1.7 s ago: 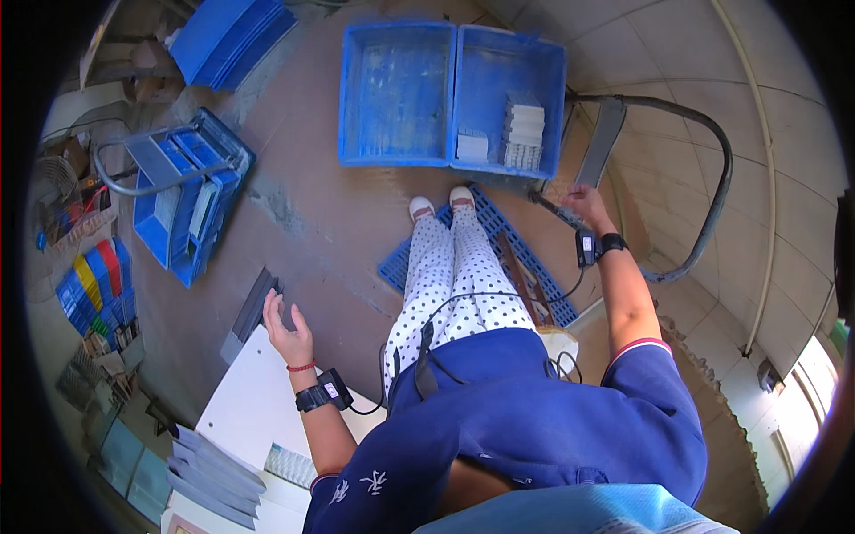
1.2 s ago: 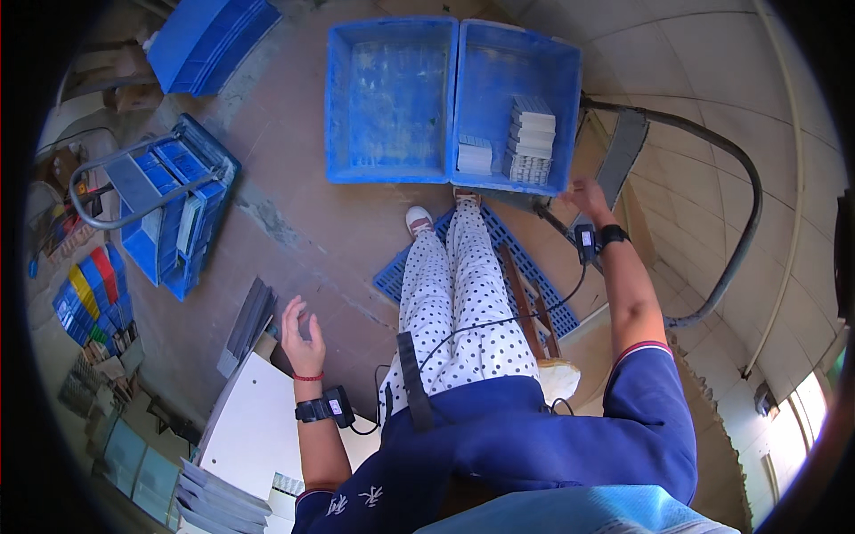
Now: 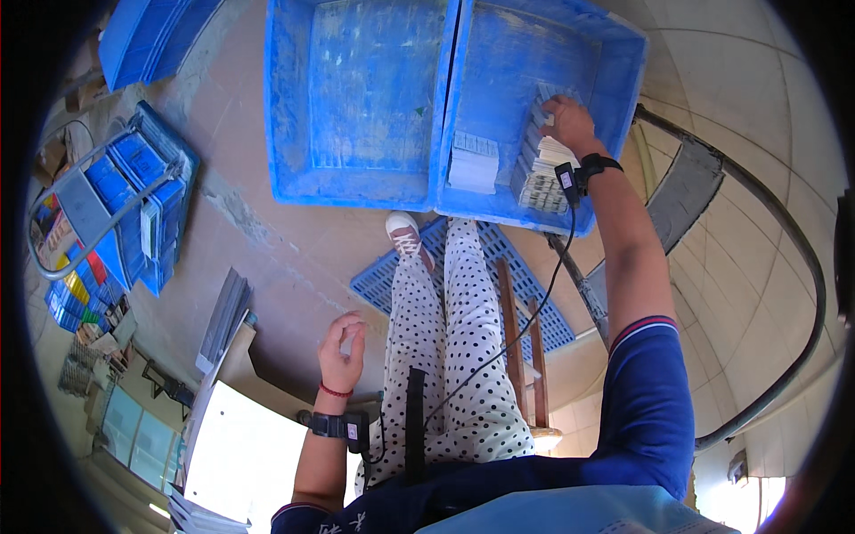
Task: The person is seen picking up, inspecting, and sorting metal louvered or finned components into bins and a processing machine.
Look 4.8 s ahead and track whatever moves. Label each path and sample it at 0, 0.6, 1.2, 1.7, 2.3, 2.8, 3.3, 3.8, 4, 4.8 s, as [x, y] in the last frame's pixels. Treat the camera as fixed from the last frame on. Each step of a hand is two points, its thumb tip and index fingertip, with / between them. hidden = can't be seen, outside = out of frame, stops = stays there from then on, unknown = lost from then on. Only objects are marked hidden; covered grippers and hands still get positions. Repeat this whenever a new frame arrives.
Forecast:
stack of silver slotted metal sheets: [552, 109] [554, 104] [549, 86] [409, 249] [395, 292] [397, 300] [405, 304] [408, 301] [406, 297] [381, 327]
stack of silver slotted metal sheets: [548, 144] [548, 144] [548, 144] [548, 144] [562, 141] [552, 136] [550, 126] [548, 123] [546, 123] [462, 252]
left hand: [359, 333]/[357, 320] [368, 318]/[369, 306] [379, 294]/[378, 282] [392, 240]/[397, 222] [350, 281]/[372, 260] [355, 287]/[377, 268] [367, 293]/[386, 269] [372, 289]/[391, 268] [373, 286]/[387, 267] [332, 322]/[349, 298]
right hand: [546, 132]/[547, 108] [551, 107]/[552, 81] [563, 98]/[575, 80] [425, 251]/[441, 220] [574, 148]/[582, 124] [553, 153]/[558, 122] [550, 138]/[558, 112] [556, 135]/[561, 97] [558, 134]/[563, 99] [467, 272]/[495, 219]

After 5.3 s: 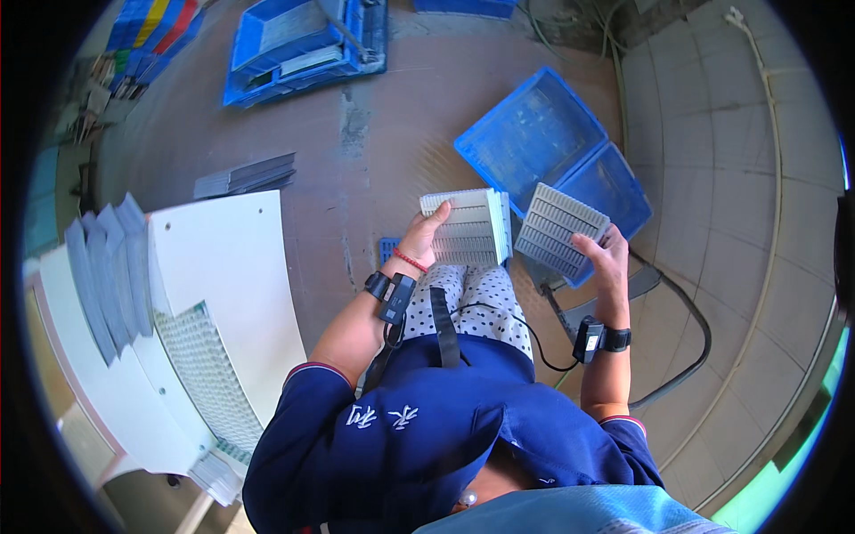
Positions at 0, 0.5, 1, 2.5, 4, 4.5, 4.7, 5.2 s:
stack of silver slotted metal sheets: [466, 227] [427, 245] [299, 339] [237, 469] [258, 523] stops
stack of silver slotted metal sheets: [561, 231] [471, 268] [283, 339] [250, 487] outside outside stops
left hand: [445, 204]/[460, 203] [396, 231]/[415, 225] [251, 320]/[278, 301] [244, 475]/[235, 459] [266, 524]/[259, 531] stops
right hand: [579, 236]/[585, 222] [504, 256]/[483, 226] [288, 317]/[284, 289] [228, 468]/[232, 444] [267, 521]/[229, 513] [243, 528]/[237, 528] [247, 531]/[243, 526] [240, 532]/[235, 531]

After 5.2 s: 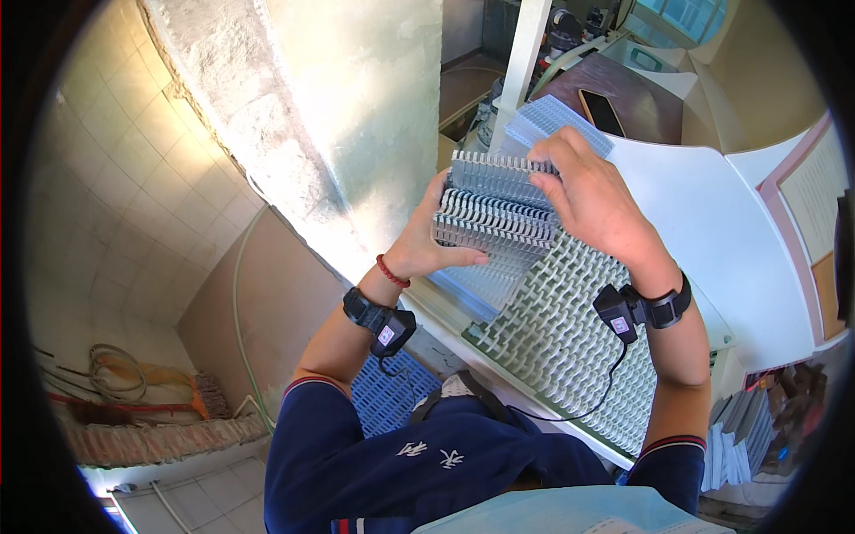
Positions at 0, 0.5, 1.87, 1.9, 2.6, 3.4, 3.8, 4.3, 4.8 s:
stack of silver slotted metal sheets: [493, 227] [495, 230] [495, 209] [497, 208] [492, 212] [487, 235] [448, 244] [556, 385] [692, 471]
stack of silver slotted metal sheets: [502, 180] [525, 147] [496, 246] [498, 245] [494, 247] [487, 249] [448, 244] [556, 385] [694, 469]
left hand: [483, 261]/[464, 169] [483, 263]/[468, 177] [470, 277]/[471, 182] [473, 277]/[470, 181] [483, 272]/[464, 184] [488, 279]/[446, 187] [429, 279]/[421, 229] [409, 368]/[426, 299] [667, 452]/[673, 457]
right hand: [536, 181]/[542, 160] [568, 126]/[567, 108] [527, 255]/[538, 220] [525, 256]/[539, 220] [502, 282]/[554, 187] [495, 300]/[547, 187] [473, 301]/[497, 212] [602, 423]/[624, 414] [683, 485]/[692, 484]

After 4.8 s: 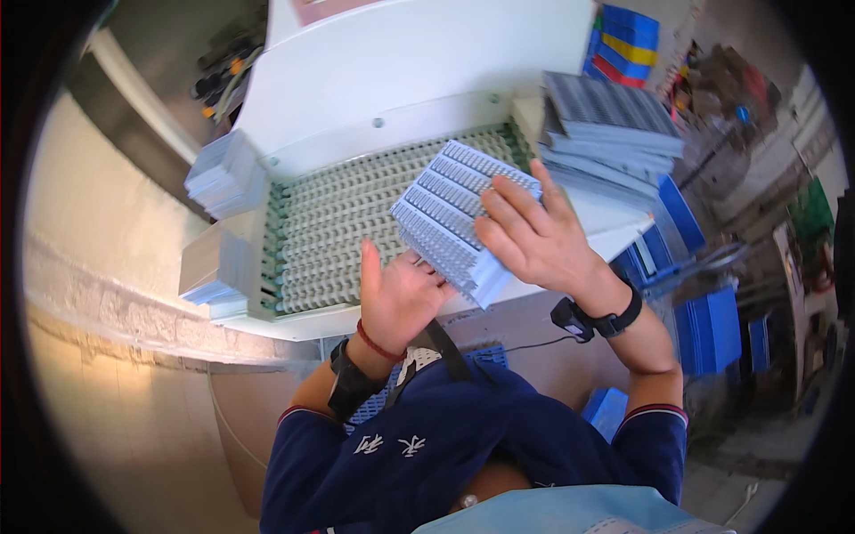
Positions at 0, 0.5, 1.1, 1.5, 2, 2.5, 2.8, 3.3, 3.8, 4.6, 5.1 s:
stack of silver slotted metal sheets: [464, 218] [527, 217] [454, 120] [495, 108] [483, 111] [458, 191] [490, 242] [500, 295] [500, 308] [453, 143] [499, 95]
stack of silver slotted metal sheets: [464, 214] [530, 213] [453, 114] [493, 104] [481, 106] [449, 189] [485, 244] [500, 304] [499, 317] [449, 139] [497, 90]
left hand: [367, 238]/[447, 231] [483, 213]/[503, 206] [432, 118]/[442, 117] [489, 107]/[483, 109] [462, 108]/[471, 108] [417, 202]/[430, 191] [463, 272]/[456, 248] [500, 330]/[474, 314] [493, 355]/[481, 323] [428, 149]/[419, 149] [483, 96]/[480, 99]
right hand: [494, 237]/[487, 226] [542, 250]/[528, 224] [634, 246]/[636, 239] [631, 267]/[633, 265] [735, 223]/[721, 217] [665, 121]/[645, 123] [608, 101]/[590, 108] [586, 133]/[574, 146] [560, 143]/[546, 157] [641, 103]/[620, 103] [691, 153]/[675, 151]

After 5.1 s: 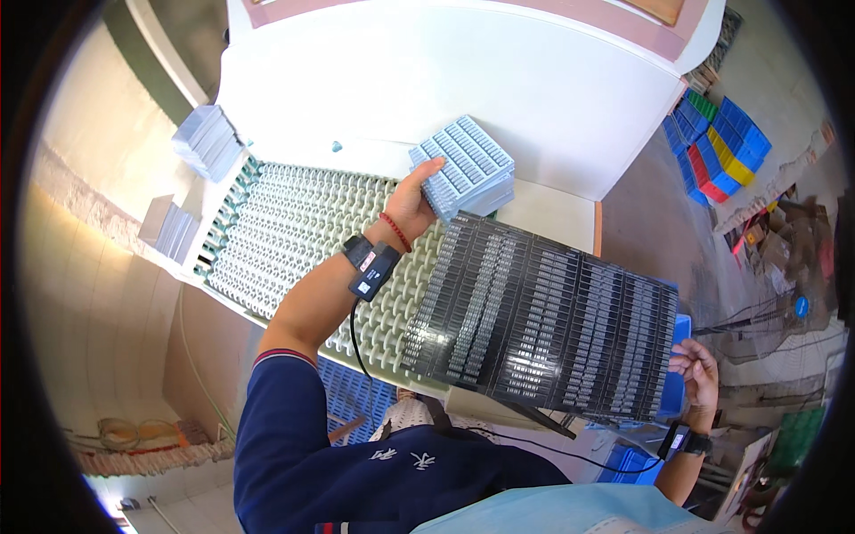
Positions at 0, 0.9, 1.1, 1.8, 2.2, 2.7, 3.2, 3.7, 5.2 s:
stack of silver slotted metal sheets: [462, 168] [474, 179] [482, 180] [506, 182] [525, 204] [525, 195] [522, 188] [522, 188] hidden
stack of silver slotted metal sheets: [461, 162] [475, 175] [483, 175] [507, 180] [532, 202] [540, 196] [524, 182] [524, 182] hidden
left hand: [440, 162]/[450, 159] [455, 181]/[472, 183] [462, 181]/[477, 179] [473, 190]/[475, 197] [474, 182]/[493, 223] [482, 197]/[485, 232] [392, 193]/[421, 217] [252, 200]/[284, 196] [512, 509]/[510, 513]
right hand: [698, 363]/[685, 341] [609, 199]/[578, 202] [570, 190]/[538, 204] [545, 153]/[516, 184] [542, 176]/[530, 189] [587, 204]/[581, 215] [607, 183]/[598, 189] [735, 455]/[741, 431] [401, 470]/[413, 451]

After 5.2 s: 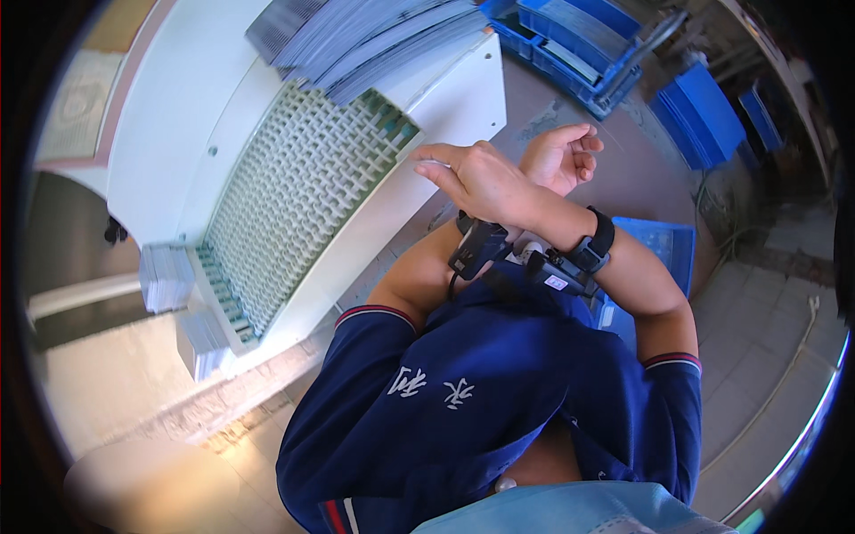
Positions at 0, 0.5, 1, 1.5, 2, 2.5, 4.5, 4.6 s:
left hand: [582, 126]/[589, 133] [601, 160]/[598, 187] [644, 308]/[600, 294] [646, 341]/[613, 340] [624, 298]/[603, 313] [591, 278]/[580, 289] [558, 278]/[553, 285] [560, 276]/[555, 283]
right hand: [424, 168]/[417, 152] [677, 86]/[674, 68] [721, 201]/[724, 195] [717, 302]/[717, 300] [634, 361]/[629, 358] [591, 365]/[598, 371] [606, 349]/[612, 361] [614, 352]/[618, 365]

